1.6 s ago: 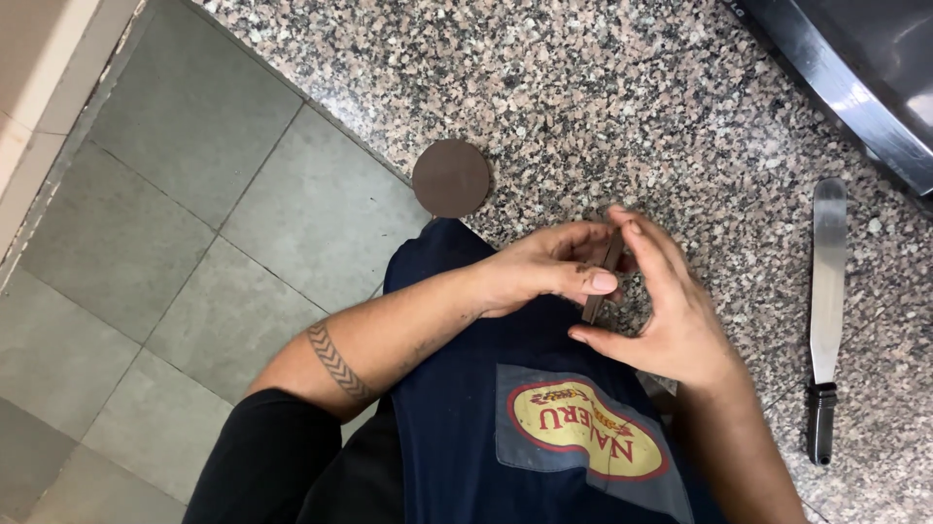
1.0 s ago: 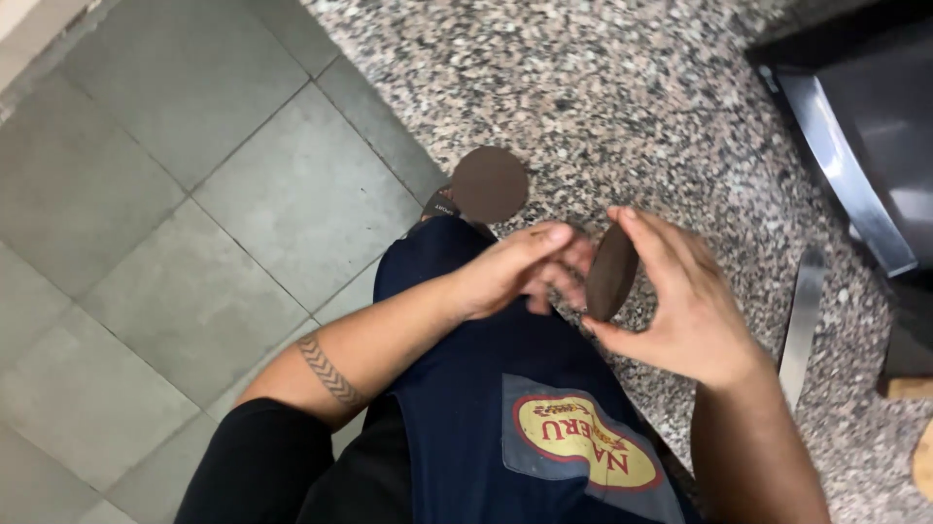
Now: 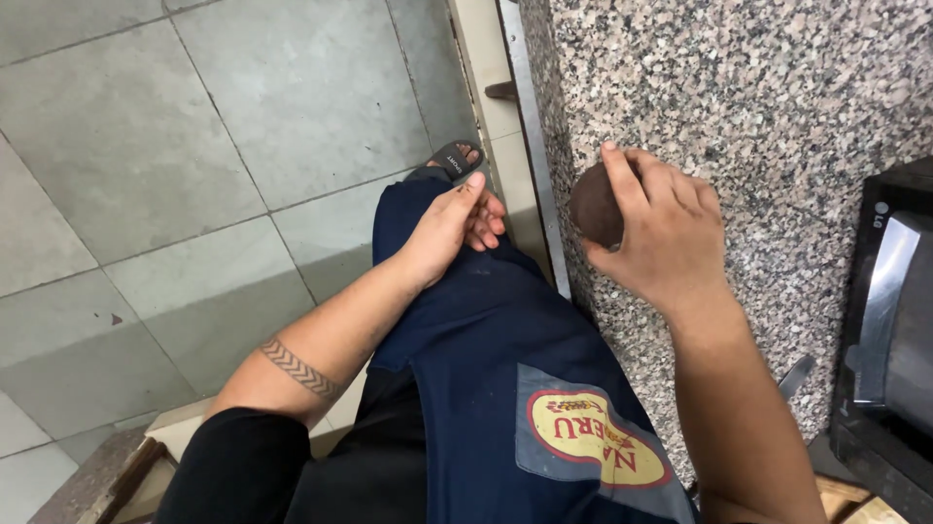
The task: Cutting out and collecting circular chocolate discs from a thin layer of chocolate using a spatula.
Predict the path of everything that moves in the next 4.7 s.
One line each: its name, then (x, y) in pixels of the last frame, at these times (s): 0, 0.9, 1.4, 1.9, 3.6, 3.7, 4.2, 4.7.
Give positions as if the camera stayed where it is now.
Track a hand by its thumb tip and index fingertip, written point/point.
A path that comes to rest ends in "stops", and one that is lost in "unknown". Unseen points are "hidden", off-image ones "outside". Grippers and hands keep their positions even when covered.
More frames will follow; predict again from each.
metal spatula with black handle: (795, 378) (795, 378) (795, 378) (795, 378) (706, 462) (676, 459) (621, 476) outside
round chocolate disc: (605, 204) (603, 191) (610, 187) (612, 196) (697, 167) (700, 173) (759, 278) (759, 278)
left hand: (473, 176)/(497, 214) (508, 195)/(509, 202) (548, 177)/(548, 135) (554, 177)/(558, 139) (681, 205)/(737, 114) (682, 210)/(743, 125) (707, 293)/(789, 229) (593, 483)/(618, 479)
right hand: (593, 238)/(609, 146) (576, 248)/(628, 132) (574, 220)/(649, 128) (568, 234)/(649, 141) (641, 475)/(640, 478) (618, 468)/(613, 470) (555, 480)/(572, 471) outside/(482, 523)

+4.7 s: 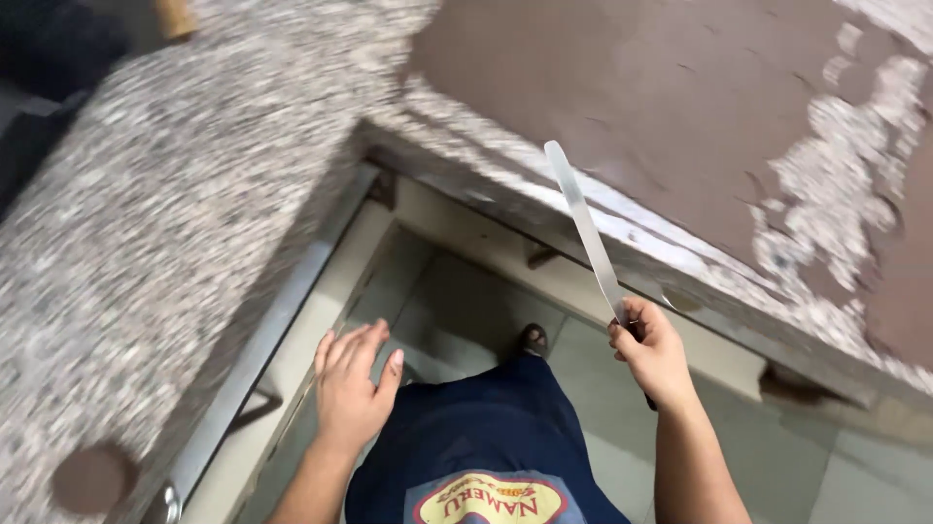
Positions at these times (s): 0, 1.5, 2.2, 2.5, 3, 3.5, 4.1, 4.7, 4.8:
metal spatula with black handle: (601, 269) (909, 198) (890, 197) (879, 162) (908, 212) outside outside stops
round chocolate disc: hidden (757, 152) (661, 110) (655, 129) (758, 149) (784, 168) (830, 223) stops
round chocolate disc: hidden (930, 59) (930, 59) (930, 59) (886, 112) (848, 160) outside outside outside
left hand: (399, 355)/(384, 326) (729, 146)/(724, 150) (646, 93)/(657, 85) (637, 108)/(649, 101) (751, 130)/(764, 134) (786, 159)/(788, 155) (838, 219)/(835, 212) stops
right hand: (611, 326)/(614, 306) (840, 277)/(858, 242) (835, 262)/(850, 241) (825, 217)/(838, 195) (845, 294)/(861, 261) (886, 359)/(905, 330) (883, 273)/(866, 261) (879, 279)/(879, 267) (874, 279)/(878, 268)

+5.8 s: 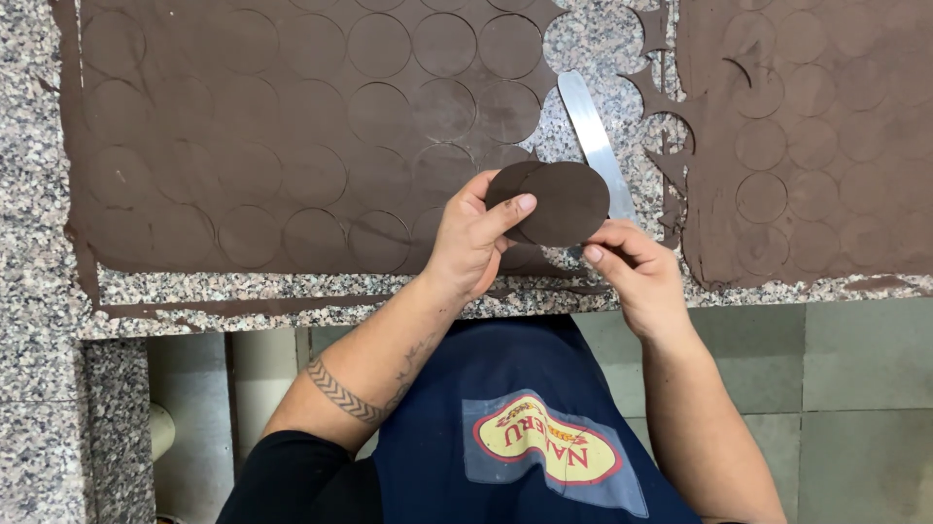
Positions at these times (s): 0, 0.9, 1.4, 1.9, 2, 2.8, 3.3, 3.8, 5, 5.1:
round chocolate disc: (519, 198) (548, 228) (540, 239) (551, 257) (545, 256) (406, 291) hidden hidden hidden hidden
round chocolate disc: (564, 204) (584, 232) (574, 226) (585, 252) (579, 251) (408, 289) (223, 460) outside outside outside
left hand: (526, 200)/(527, 181) (540, 213)/(557, 204) (547, 232)/(550, 215) (562, 258)/(563, 239) (555, 257)/(557, 236) (366, 300)/(394, 265) (196, 499)/(200, 435) outside outside outside
right hand: (589, 253)/(584, 238) (632, 222)/(616, 218) (613, 252)/(609, 236) (625, 219)/(631, 192) (640, 208)/(641, 188) (452, 267)/(416, 233) (267, 419)/(237, 392) outside outside outside

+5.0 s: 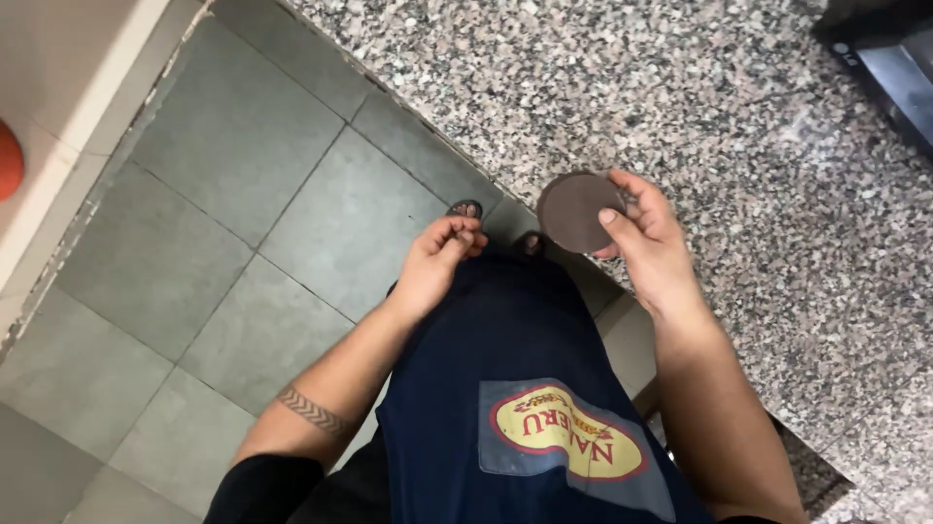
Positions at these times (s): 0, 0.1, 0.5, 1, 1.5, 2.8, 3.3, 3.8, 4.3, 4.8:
round chocolate disc: (583, 213) (578, 210) (582, 211) (584, 208) (586, 209) (634, 209) (634, 209) (634, 209) hidden hidden
left hand: (466, 233)/(477, 226) (466, 228)/(476, 222) (490, 225)/(497, 203) (535, 248)/(545, 192) (538, 250)/(546, 193) (524, 272)/(554, 228) (549, 279)/(565, 245) (546, 346)/(544, 320) (627, 444)/(625, 418) outside
right hand: (608, 212)/(614, 174) (604, 211)/(610, 175) (628, 226)/(658, 182) (580, 257)/(624, 178) (576, 257)/(622, 176) (599, 300)/(671, 256) (623, 415)/(656, 392) (542, 462)/(546, 448) outside outside

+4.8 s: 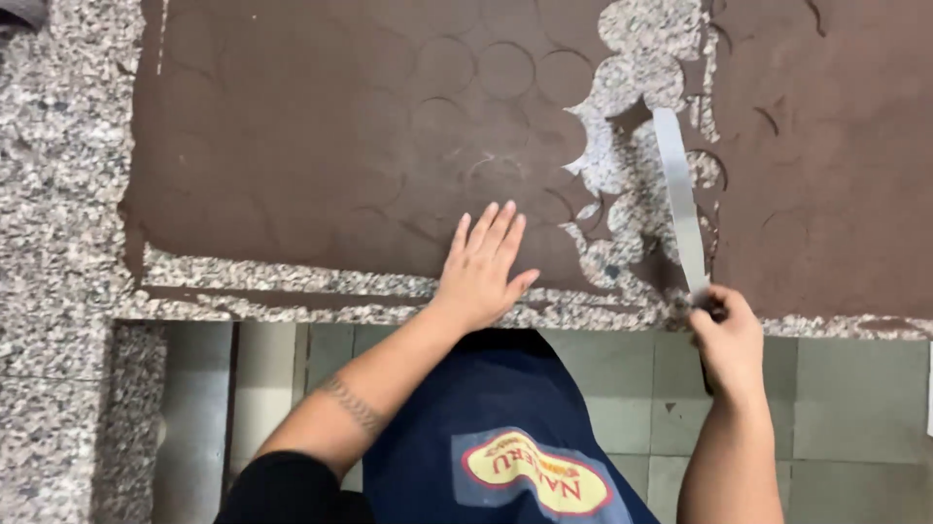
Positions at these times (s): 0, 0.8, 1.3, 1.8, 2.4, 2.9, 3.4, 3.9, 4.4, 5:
metal spatula with black handle: (688, 245) (701, 247) (655, 273) (608, 271) (641, 284) (671, 320) (618, 297) (614, 295) (622, 293) (618, 282)
round chocolate disc: hidden (570, 208) (570, 208) (570, 208) (570, 208) (570, 208) (570, 208) (581, 199) (556, 155) (486, 172)
left hand: (534, 274)/(523, 220) (647, 250)/(641, 193) (574, 219)/(568, 177) (553, 211)/(548, 173) (546, 207)/(540, 170) (529, 208)/(525, 171) (546, 203)/(547, 170) (557, 190)/(551, 178) (543, 137)/(550, 137) (458, 154)/(492, 147)
right hand: (693, 313)/(700, 291) (702, 323)/(708, 299) (647, 345)/(670, 310) (611, 331)/(621, 299) (641, 352)/(648, 323) (687, 380)/(695, 352) (629, 354)/(636, 327) (620, 344)/(630, 322) (626, 347)/(640, 325) (628, 343)/(636, 317)

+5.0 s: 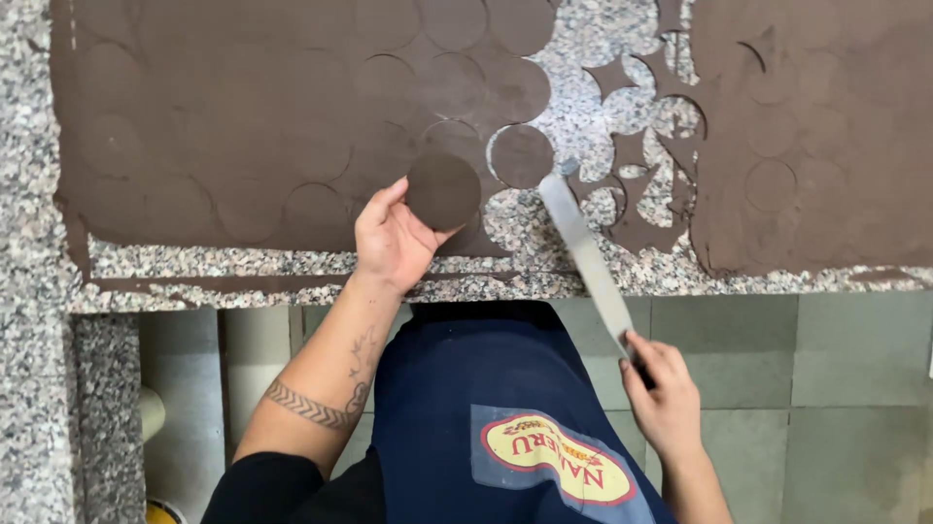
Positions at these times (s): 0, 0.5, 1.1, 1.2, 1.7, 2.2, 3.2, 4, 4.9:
metal spatula with black handle: (606, 298) (590, 267) (578, 290) (587, 286) (592, 268) (581, 226) (576, 187) (576, 187) (596, 204)
round chocolate disc: (442, 191) (439, 199) (489, 198) (486, 197) (486, 191) (447, 197) (486, 213) hidden hidden
round chocolate disc: (520, 156) (548, 159) (503, 185) (501, 184) (490, 180) (452, 186) (500, 202) (515, 218) (431, 227)
left hand: (398, 182)/(436, 168) (382, 200)/(424, 183) (437, 184)/(484, 171) (434, 182)/(481, 169) (420, 175)/(470, 159) (382, 194)/(430, 167) (433, 194)/(479, 183) (469, 193)/(519, 187) (377, 215)/(427, 203)
right hand: (623, 364)/(631, 335) (600, 328)/(612, 302) (611, 341)/(618, 319) (617, 340)/(626, 319) (618, 330)/(632, 302) (606, 283)/(614, 255) (594, 242)/(595, 216) (539, 233)/(551, 177) (633, 297)/(643, 256)

